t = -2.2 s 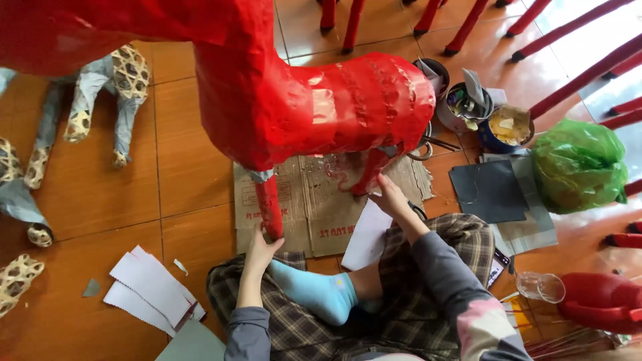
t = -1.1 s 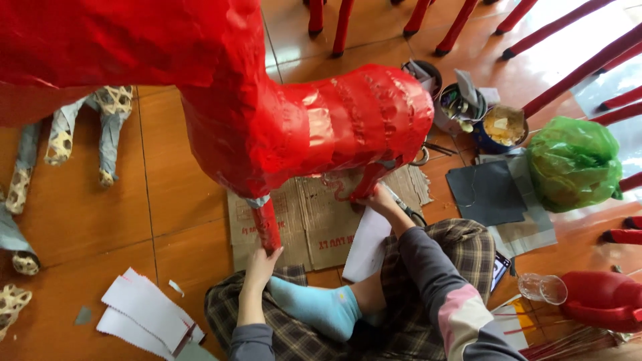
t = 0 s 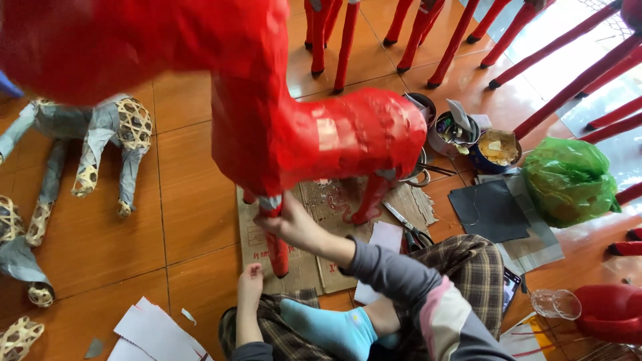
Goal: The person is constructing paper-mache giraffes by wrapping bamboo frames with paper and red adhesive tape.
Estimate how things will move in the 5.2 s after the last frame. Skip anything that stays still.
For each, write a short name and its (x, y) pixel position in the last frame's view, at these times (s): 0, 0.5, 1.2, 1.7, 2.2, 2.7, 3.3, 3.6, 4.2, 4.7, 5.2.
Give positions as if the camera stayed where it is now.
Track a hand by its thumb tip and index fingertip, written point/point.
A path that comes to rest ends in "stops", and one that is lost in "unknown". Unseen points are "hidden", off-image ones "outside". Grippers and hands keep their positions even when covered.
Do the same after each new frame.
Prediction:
red paper-covered animal figure: (316, 138) (355, 1) outside outside (321, 84) stops
bamboo animal frame partly wrapped in grey paper: (80, 118) (80, 118) (80, 118) (80, 118) (80, 118) (80, 118) (80, 118) (80, 118) (80, 118) outside (53, 146)
left hand: (260, 268)/(263, 268) (312, 269)/(282, 242) (314, 260)/(284, 234) (317, 262)/(286, 236) (317, 260)/(287, 234) (314, 281)/(290, 250) (306, 274)/(291, 256) (295, 256)/(287, 256) (185, 230)/(198, 236) (108, 196)/(74, 179) (191, 175)/(189, 177)
right hand: (259, 220)/(259, 201) (287, 54)/(293, 42) (313, 34)/(318, 20) (306, 32)/(315, 14) (316, 145)/(314, 145) (338, 274)/(333, 250) (329, 258)/(334, 258) (325, 254)/(320, 251) (316, 257)/(312, 254) stops

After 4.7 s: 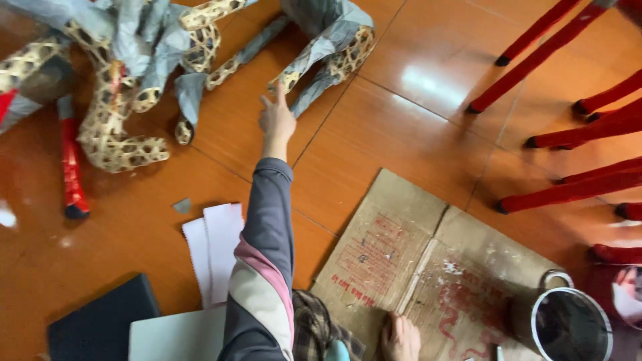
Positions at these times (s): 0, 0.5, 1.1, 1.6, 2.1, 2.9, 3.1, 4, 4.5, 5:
bamboo animal frame partly wrapped in grey paper: (321, 15) (360, 81) (385, 219) (416, 168) (400, 208) (394, 205) (395, 205) (403, 197) (412, 199) (412, 199)
left hand: (288, 116)/(279, 80) (384, 191)/(381, 190) (303, 286)/(299, 259) (277, 293)/(261, 249) (290, 283)/(281, 276) (290, 287)/(276, 265) (283, 287)/(272, 276) (363, 328)/(357, 311) (363, 326)/(351, 326) outside
right hand: (388, 323)/(389, 317) (389, 326)/(390, 323) (420, 340)/(402, 332) outside/(410, 330) (382, 313)/(396, 307) (380, 315)/(403, 298) (382, 333)/(394, 316) (378, 342)/(379, 337) outside outside

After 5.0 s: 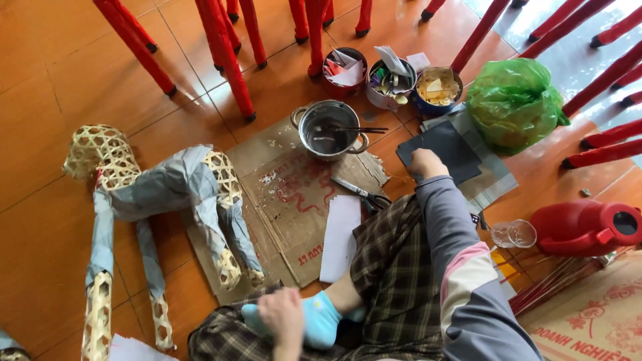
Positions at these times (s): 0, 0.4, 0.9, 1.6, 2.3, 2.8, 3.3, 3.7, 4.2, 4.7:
dark grey square paper sheet: (441, 153) (443, 153) (442, 153) (438, 155) (324, 243) (310, 237) (305, 238) (306, 236) (312, 237) (312, 233)
left hand: (293, 289)/(291, 299) (312, 268)/(313, 271) (328, 261)/(327, 258) (325, 261)/(324, 258) (340, 269)/(324, 238) (296, 249)/(294, 265) (296, 251)/(295, 251) (296, 250)/(283, 251) (301, 253)/(299, 261) (304, 250)/(300, 262)
right hand: (410, 169)/(414, 167) (406, 164)/(414, 152) (411, 153)/(420, 151) (409, 142)/(417, 148) (331, 243)/(332, 244) (357, 192)/(359, 192) (351, 192)/(352, 194) (351, 191)/(352, 191) (350, 188)/(350, 189) (369, 158)/(366, 156)

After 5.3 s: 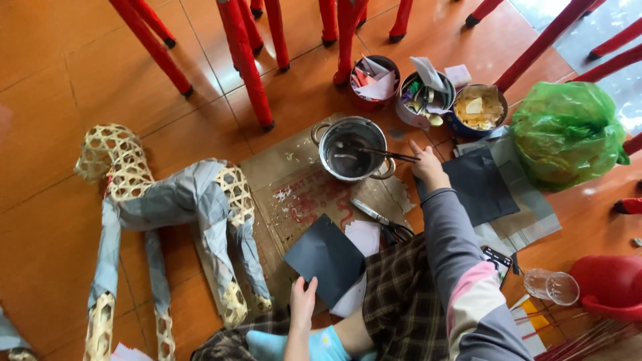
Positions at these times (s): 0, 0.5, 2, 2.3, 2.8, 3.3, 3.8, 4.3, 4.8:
dark grey square paper sheet: (325, 259) (324, 261) (303, 301) (307, 256) (301, 253) stops
long white-backed red paper strip: (128, 353) (128, 353) (128, 353) (128, 353) (128, 353) (128, 353) outside outside outside
left hand: (313, 277)/(311, 289) (310, 277)/(302, 291) (289, 325)/(278, 305) outside outside outside outside outside outside
right hand: (419, 161)/(411, 140) (416, 155)/(407, 136) (305, 285)/(303, 262) (308, 252)/(313, 223) (310, 257)/(304, 236) (307, 258)/(304, 240) (305, 264)/(303, 244) (295, 280)/(290, 269) outside

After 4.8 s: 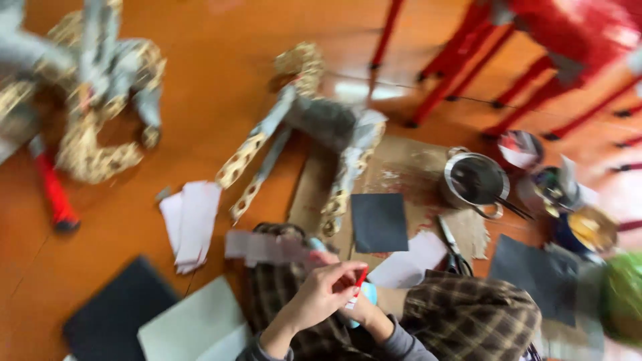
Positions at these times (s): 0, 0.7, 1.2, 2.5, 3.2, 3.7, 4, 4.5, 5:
dark grey square paper sheet: (379, 223) (379, 223) (379, 223) (383, 221) (386, 218) (397, 220) (399, 218) (395, 220) (378, 235)
long white-backed red paper strip: (291, 253) (537, 353) outside stops
left hand: (356, 288)/(366, 266) (404, 338)/(422, 328) (375, 286)/(383, 278) (376, 227)/(358, 224) (376, 235)/(370, 228) (367, 236)/(364, 227) (317, 197)/(335, 200) (347, 196)/(352, 200) (327, 215)/(326, 208)
right hand: (334, 286)/(331, 261) outside (601, 296)/(601, 287) (408, 249)/(408, 239) (420, 220)/(419, 236) (423, 229)/(416, 225) (426, 225)/(417, 219) (425, 227)/(416, 220) (406, 231)/(398, 231)

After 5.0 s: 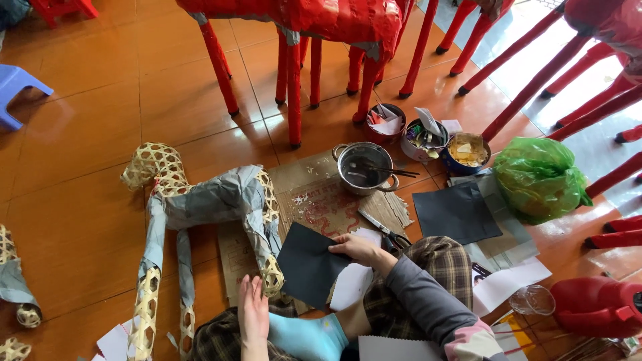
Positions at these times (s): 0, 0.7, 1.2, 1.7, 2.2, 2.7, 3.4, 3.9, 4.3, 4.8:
left hand: (247, 284)/(247, 275) (268, 282)/(258, 271) (275, 287)/(264, 270) (270, 282)/(265, 276) (270, 282)/(264, 276) (270, 282)/(263, 275) (268, 282)/(261, 280) (266, 282)/(258, 279) (265, 284)/(254, 289) (266, 282)/(259, 278)

